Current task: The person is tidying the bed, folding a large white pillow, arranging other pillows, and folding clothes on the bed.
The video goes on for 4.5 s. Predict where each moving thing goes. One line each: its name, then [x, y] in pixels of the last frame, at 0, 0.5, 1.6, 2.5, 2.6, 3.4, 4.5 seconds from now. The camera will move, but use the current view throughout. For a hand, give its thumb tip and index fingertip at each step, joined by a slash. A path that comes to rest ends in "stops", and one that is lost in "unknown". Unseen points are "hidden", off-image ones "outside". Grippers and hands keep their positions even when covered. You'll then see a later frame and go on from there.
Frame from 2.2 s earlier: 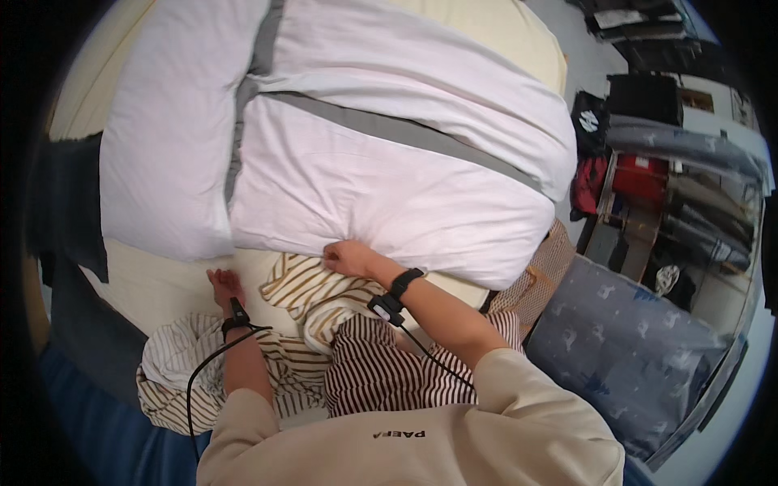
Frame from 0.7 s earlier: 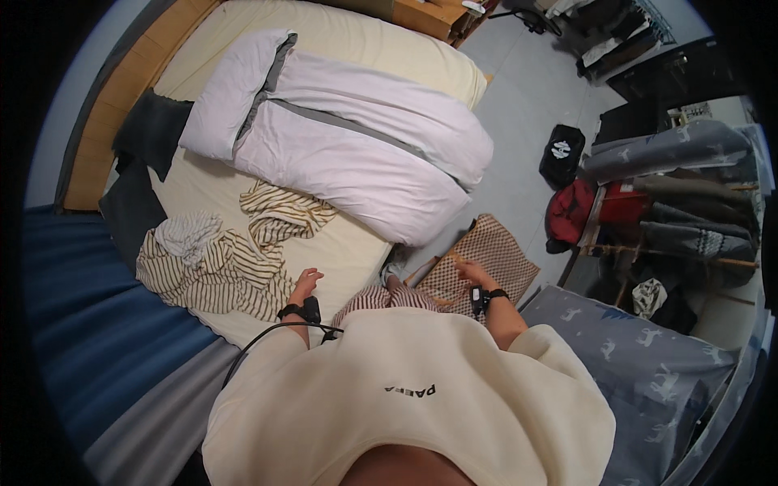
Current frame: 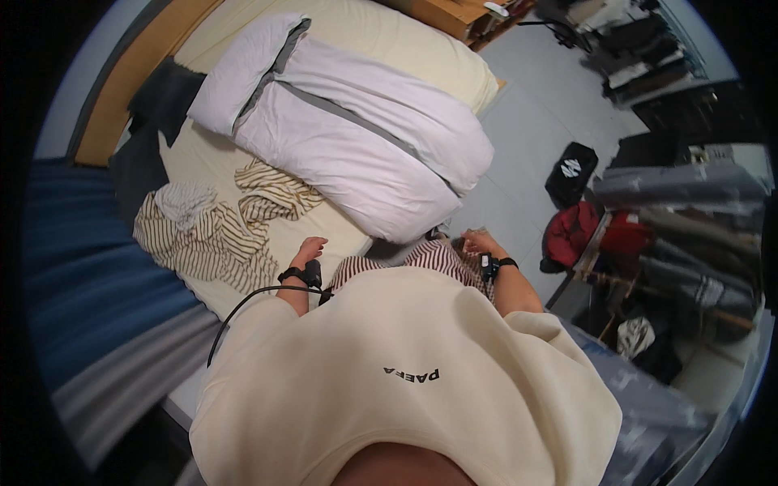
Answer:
pale pink folded duvet: [343, 128] [343, 128] [370, 147] [331, 116] [328, 114] [330, 120] [325, 125]
left hand: [328, 240]/[324, 240] [362, 272]/[346, 277] [410, 242]/[396, 250] [299, 201]/[296, 195] [294, 197]/[293, 190] [300, 134]/[283, 122] [330, 123]/[321, 121]
right hand: [460, 231]/[466, 239] [463, 196]/[468, 196] [476, 148]/[469, 143] [425, 60]/[416, 58] [423, 60]/[414, 57] [362, 58]/[353, 52] [309, 108]/[289, 108]

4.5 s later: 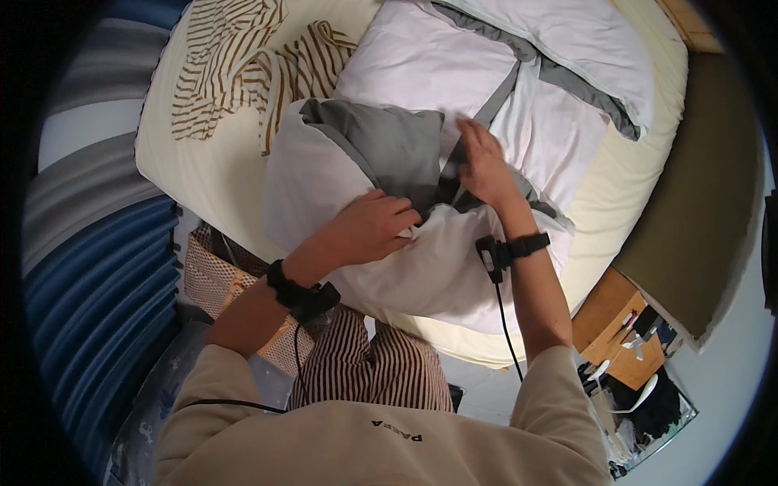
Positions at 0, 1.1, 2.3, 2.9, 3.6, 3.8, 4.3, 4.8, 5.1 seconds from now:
pale pink folded duvet: [444, 170] [468, 156] [467, 134] [475, 126] [438, 204] [432, 209] [427, 211] [431, 203] [428, 200]
left hand: [406, 245]/[413, 222] [429, 111]/[411, 102] [365, 70]/[360, 35] [315, 207]/[310, 192] [266, 309]/[261, 290] [251, 273]/[241, 248] [356, 234]/[360, 199] [351, 228]/[344, 219] [355, 207]/[356, 192]
right hand: [463, 161]/[464, 122] [533, 196]/[543, 182] [555, 180]/[585, 159] [530, 278]/[524, 273] [473, 350]/[473, 341] [470, 343]/[480, 320] [441, 233]/[452, 195] [427, 225]/[434, 212] [446, 233]/[459, 209]

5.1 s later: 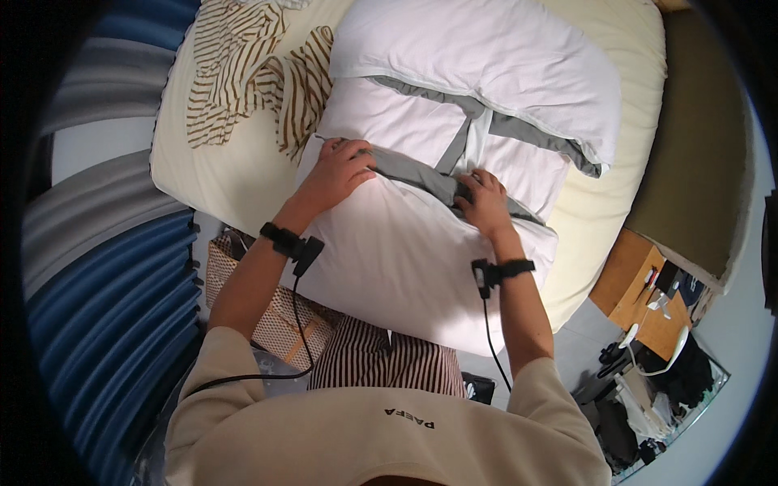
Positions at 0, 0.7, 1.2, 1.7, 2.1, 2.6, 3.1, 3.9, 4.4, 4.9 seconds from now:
pale pink folded duvet: [438, 176] [444, 172] [449, 158] [457, 156] [457, 154] [505, 109] [516, 52] [484, 62] [479, 68] [479, 68]
left hand: [371, 178]/[370, 165] [294, 301]/[285, 251] [287, 294]/[284, 273] [247, 260]/[253, 238] [238, 256]/[246, 231] [227, 32]/[249, 38] outside outside outside outside
right hand: [459, 200]/[467, 177] [490, 333]/[500, 306] [479, 351]/[485, 332] [567, 333]/[562, 339] [597, 334]/[596, 340] [706, 214]/[704, 210] [667, 63]/[665, 62] [585, 42]/[592, 28] [584, 38]/[589, 24] unknown

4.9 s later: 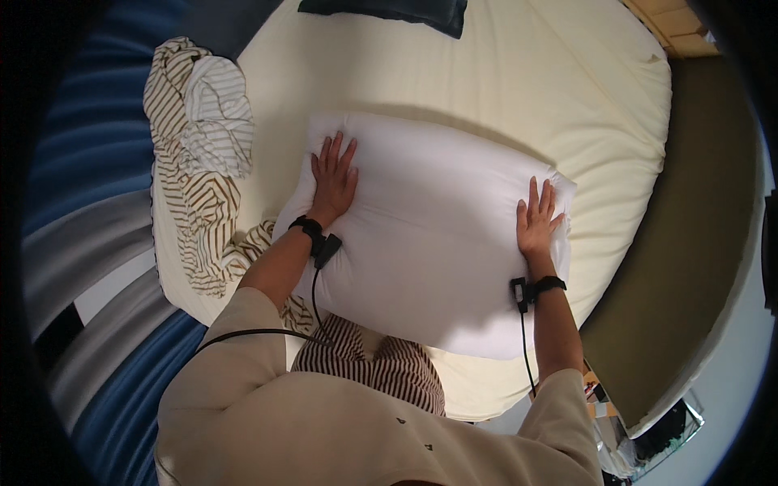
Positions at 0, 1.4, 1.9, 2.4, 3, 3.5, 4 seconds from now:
pale pink folded duvet: [428, 231] [425, 250] [417, 245] [412, 229] [418, 236] [405, 239] [417, 259]
left hand: [353, 169]/[354, 142] [308, 189]/[295, 156] [270, 170]/[271, 160] [286, 234]/[291, 219] [297, 257]/[302, 241] [300, 262]/[310, 256] [317, 297]/[323, 295]

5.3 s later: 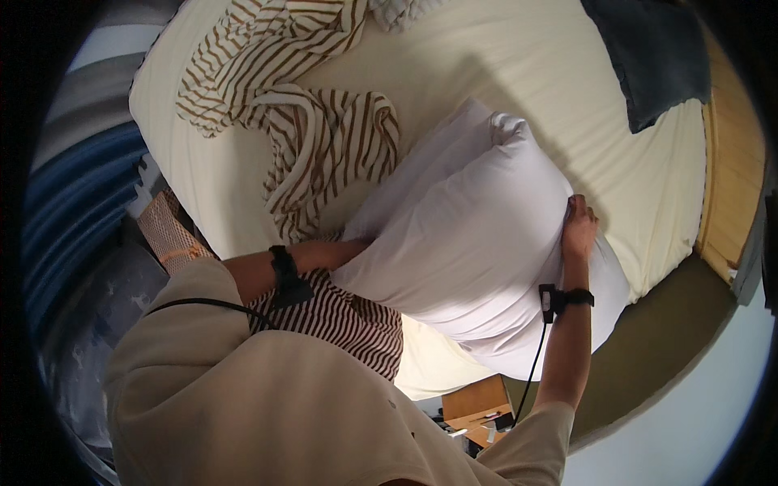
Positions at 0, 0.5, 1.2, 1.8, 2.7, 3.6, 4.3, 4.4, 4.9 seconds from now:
pale pink folded duvet: [480, 243] [513, 263] [503, 252] [501, 256] stops
brown-striped cream garment: [267, 49] [267, 49] [267, 49] [267, 49] [267, 49] [275, 27] outside outside outside
white faintly striped garment: [401, 12] [401, 12] [401, 12] [401, 12] [401, 12] [265, 164] [379, 83] stops
left hand: [379, 268]/[389, 248] [407, 184]/[411, 146] [488, 150]/[497, 116] [417, 195]/[429, 150] [363, 16]/outside [197, 224]/[213, 178] [317, 54]/[325, 13] [338, 36]/[340, 2] [373, 10]/outside
right hand: [573, 206]/[571, 202] [583, 230]/[591, 220] [580, 283]/[597, 276] [546, 296]/[565, 282] [483, 273]/[539, 279] [482, 255]/[537, 262] [465, 277]/[518, 284] [467, 279]/[520, 288] [463, 304]/[508, 294]

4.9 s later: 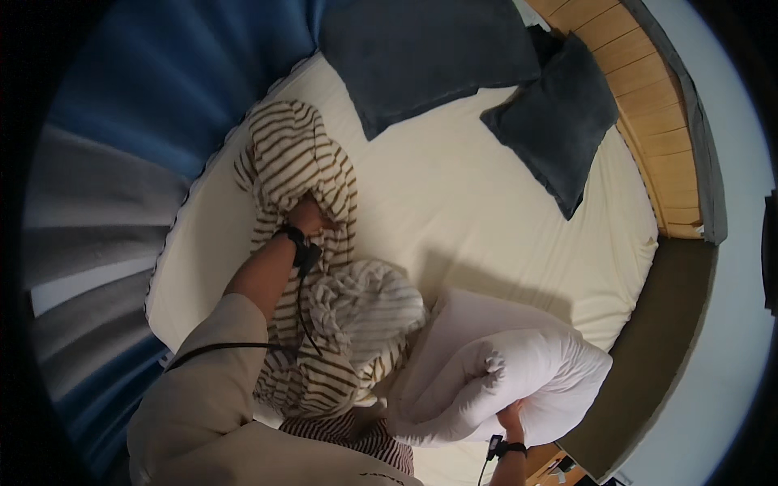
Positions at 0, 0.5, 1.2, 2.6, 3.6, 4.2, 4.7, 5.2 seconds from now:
pale pink folded duvet: [498, 371] [507, 375] [511, 355] stops
brown-striped cream garment: [301, 219] [312, 187] stops
small dark gray pillow: [557, 122] [557, 122] [557, 122] [557, 122] [557, 122] [565, 137] [615, 225] [592, 182]
black garment: [543, 45] [543, 45] [543, 45] [543, 45] [543, 45] [552, 81] [621, 186] [587, 132]
left hand: [337, 227]/[313, 191] [316, 226]/[309, 214] [307, 258]/[295, 257] [456, 34]/[465, 20] [447, 43]/[450, 33] [445, 43]/[449, 33] [443, 48]/[450, 34] [446, 51]/[452, 37]
right hand: [487, 410]/[518, 388] [524, 395]/[534, 389] [479, 168]/[503, 157] [475, 183]/[490, 173] [530, 63]/[536, 54] [569, 112]/[570, 113] [655, 190]/[658, 192] [598, 117]/[594, 115]

